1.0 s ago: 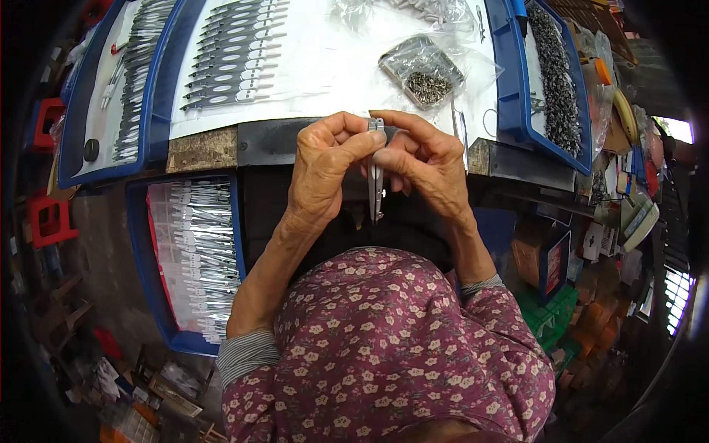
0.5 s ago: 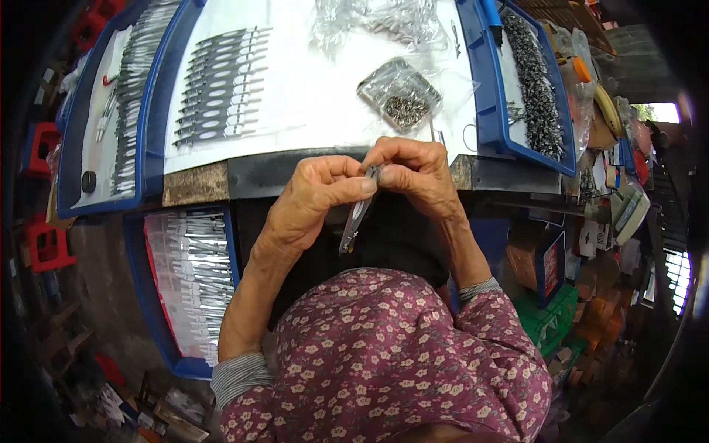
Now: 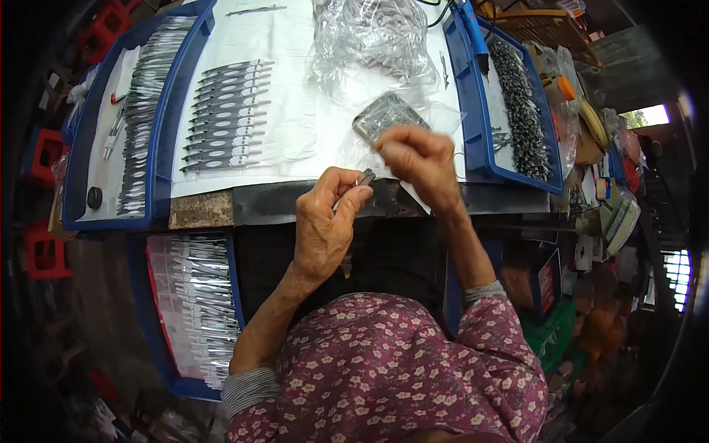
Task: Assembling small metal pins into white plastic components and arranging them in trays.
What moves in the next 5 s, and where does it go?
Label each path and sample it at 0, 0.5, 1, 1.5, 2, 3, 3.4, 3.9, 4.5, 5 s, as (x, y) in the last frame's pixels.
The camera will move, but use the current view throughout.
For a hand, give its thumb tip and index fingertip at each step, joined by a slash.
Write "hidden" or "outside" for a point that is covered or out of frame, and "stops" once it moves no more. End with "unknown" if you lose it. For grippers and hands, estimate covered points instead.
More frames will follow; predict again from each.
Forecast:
silver metal drawing compass: (350, 190) (338, 198) (340, 204) (325, 201) (329, 198) (336, 259) (345, 299) (333, 321) stops
white plastic compass head cap: hidden hidden hidden (364, 100) (354, 177) (354, 252) (359, 295) (366, 318) stops
left hand: (366, 190)/(363, 185) (355, 197)/(348, 191) (355, 203)/(349, 199) (340, 198)/(336, 195) (336, 204)/(329, 196) (339, 265)/(337, 255) (347, 304)/(347, 292) (359, 326)/(353, 318) (362, 323)/(355, 314) (365, 326)/(357, 317)
right hand: (383, 144)/(376, 142) (377, 71)/(368, 51) (383, 66)/(379, 56) (370, 104)/(359, 88) (363, 171)/(356, 164) (363, 252)/(358, 243) (366, 301)/(361, 289) (372, 326)/(367, 314) (373, 321)/(373, 314) (377, 323)/(378, 316)

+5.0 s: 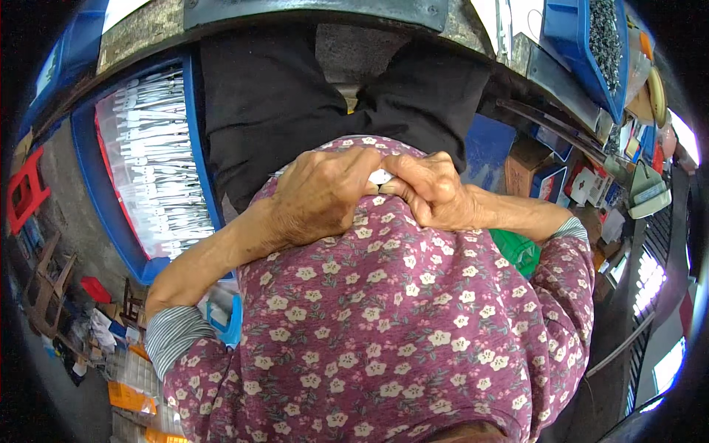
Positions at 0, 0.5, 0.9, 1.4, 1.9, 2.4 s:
silver metal drawing compass: (332, 175) (335, 175) (336, 173) (333, 169) (332, 171) (338, 127)
white plastic compass head cap: (381, 176) (383, 177) (384, 172) (383, 168) (387, 173) (394, 127)
left hand: (373, 187)/(364, 172) (370, 188)/(367, 176) (374, 180)/(368, 169) (366, 175)/(365, 165) (365, 179)/(365, 170) (377, 135)/(374, 124)
right hand: (390, 184)/(395, 175) (392, 187)/(390, 177) (387, 181)/(389, 167) (388, 180)/(387, 159) (388, 186)/(384, 162) (420, 122)/(408, 109)

